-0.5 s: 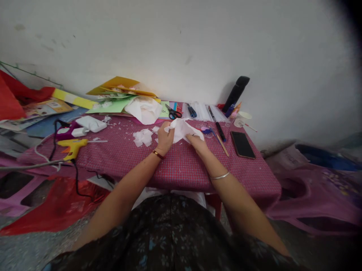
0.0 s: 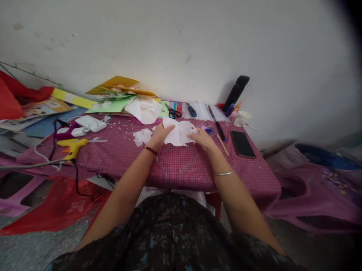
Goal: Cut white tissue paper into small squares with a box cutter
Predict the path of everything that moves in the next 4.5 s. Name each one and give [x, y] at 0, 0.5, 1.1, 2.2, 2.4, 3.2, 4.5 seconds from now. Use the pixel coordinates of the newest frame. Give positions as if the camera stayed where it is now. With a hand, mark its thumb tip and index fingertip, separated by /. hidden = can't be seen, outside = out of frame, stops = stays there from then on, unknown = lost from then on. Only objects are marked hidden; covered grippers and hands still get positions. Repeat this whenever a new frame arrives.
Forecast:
white tissue sheet: [179, 132] [181, 130] [178, 130] [184, 143] [184, 144] [179, 138] [178, 134]
left hand: [175, 126]/[173, 124] [162, 118]/[164, 119] [161, 116]/[163, 123] [176, 123]/[178, 125] [184, 131]/[184, 129] [174, 126]/[175, 131] [171, 131]/[171, 126]
right hand: [187, 135]/[188, 134] [194, 130]/[195, 132] [197, 131]/[198, 126] [185, 122]/[182, 123] [186, 126]/[183, 125] [189, 125]/[188, 128] [189, 130]/[188, 131]

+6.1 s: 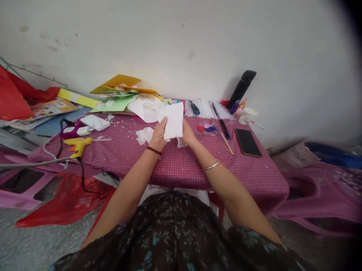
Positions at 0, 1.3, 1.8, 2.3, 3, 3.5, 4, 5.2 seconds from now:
white tissue sheet: [173, 120] [206, 118] [196, 124] [200, 116] [203, 115] [188, 132] [185, 135] [185, 137]
white tissue strip: hidden [179, 125] [167, 126] stops
left hand: [169, 116]/[172, 117] [181, 121]/[180, 123] [168, 93]/[168, 87] [199, 117]/[199, 118] [192, 122]/[195, 127] [190, 146]/[187, 148] [190, 139]/[191, 140] [186, 139]/[188, 140]
right hand: [174, 127]/[174, 122] [207, 114]/[209, 115] [198, 117]/[200, 118] unknown

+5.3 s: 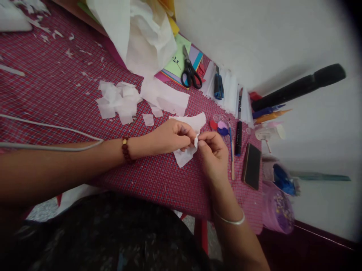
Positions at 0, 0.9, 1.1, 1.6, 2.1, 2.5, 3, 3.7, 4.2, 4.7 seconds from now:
left hand: [188, 143]/[193, 147] [185, 143]/[187, 145] [189, 144]/[190, 145] [191, 145]/[188, 146] [196, 144]/[191, 146] [197, 143]/[192, 149] [194, 148]/[191, 153] [200, 149]/[190, 150] [195, 150]/[192, 152] [197, 148]/[192, 150]
right hand: [199, 141]/[199, 142] [192, 142]/[194, 141] [194, 140]/[196, 141] [194, 143]/[196, 143] [195, 144]/[198, 144] [193, 144]/[194, 143] [193, 146]/[193, 145] [193, 146]/[196, 143] [198, 142]/[197, 144] [198, 143]/[198, 146]

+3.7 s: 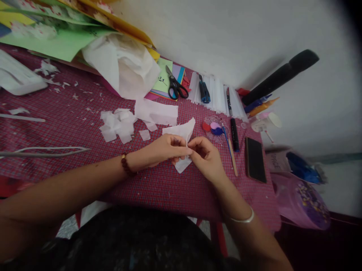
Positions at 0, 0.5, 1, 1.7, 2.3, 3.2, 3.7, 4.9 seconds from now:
left hand: [193, 153]/[185, 155] [189, 155]/[187, 157] [191, 153]/[187, 155] [188, 152]/[187, 154] [190, 151]/[190, 152] [186, 147]/[184, 150] [188, 148]/[186, 150] [177, 136]/[171, 134]
right hand: [186, 151]/[189, 149] [190, 147]/[190, 149] [190, 148]/[192, 151] [190, 147]/[192, 150] [191, 146]/[192, 148] [188, 149]/[189, 147] [193, 148]/[189, 149] [208, 134]/[209, 139]

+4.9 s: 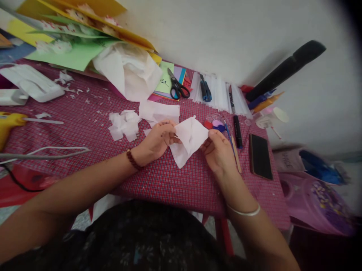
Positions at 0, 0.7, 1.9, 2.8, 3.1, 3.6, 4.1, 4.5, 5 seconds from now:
white tissue sheet: [188, 139] [187, 143] [186, 156] [193, 155] [192, 149] [192, 147] [197, 155] [197, 153] [199, 160]
left hand: [178, 134]/[173, 133] [183, 142]/[179, 139] [186, 138]/[177, 147] [190, 152]/[181, 158] [189, 149]/[187, 145] [186, 129]/[179, 141] [197, 153]/[189, 156] [194, 153]/[185, 155] [194, 157]/[188, 157]
right hand: [208, 133]/[209, 137] [197, 139]/[202, 129] [198, 144]/[199, 130] [207, 135]/[203, 140] [206, 136]/[203, 140] [207, 135]/[207, 135] [201, 142]/[206, 140] [209, 134]/[210, 143] [203, 144]/[203, 132]

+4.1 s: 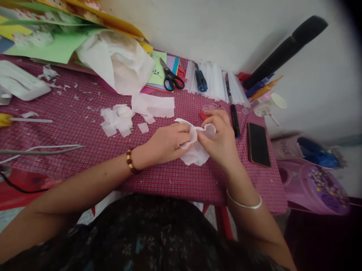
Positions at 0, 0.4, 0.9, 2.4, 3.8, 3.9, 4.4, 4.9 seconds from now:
white tissue sheet: [194, 145] [194, 143] [197, 150] [189, 141] [212, 126] [210, 127] [205, 134] [181, 134]
thin white tissue layer: hidden hidden hidden hidden [133, 63] [156, 64] [160, 86] [160, 86]
left hand: [193, 143]/[186, 147] [191, 142]/[182, 146] [191, 147]/[185, 147] [179, 123]/[172, 132] [137, 5]/[131, 20] [163, 50]/[159, 56] [189, 102]/[194, 104] [171, 118]/[175, 108]
right hand: [197, 131]/[202, 128] [206, 122]/[207, 132] [200, 133]/[199, 120] [208, 124]/[212, 131] [235, 110]/[233, 115] [232, 111]/[231, 116] [233, 115]/[236, 120] [200, 123]/[203, 127]

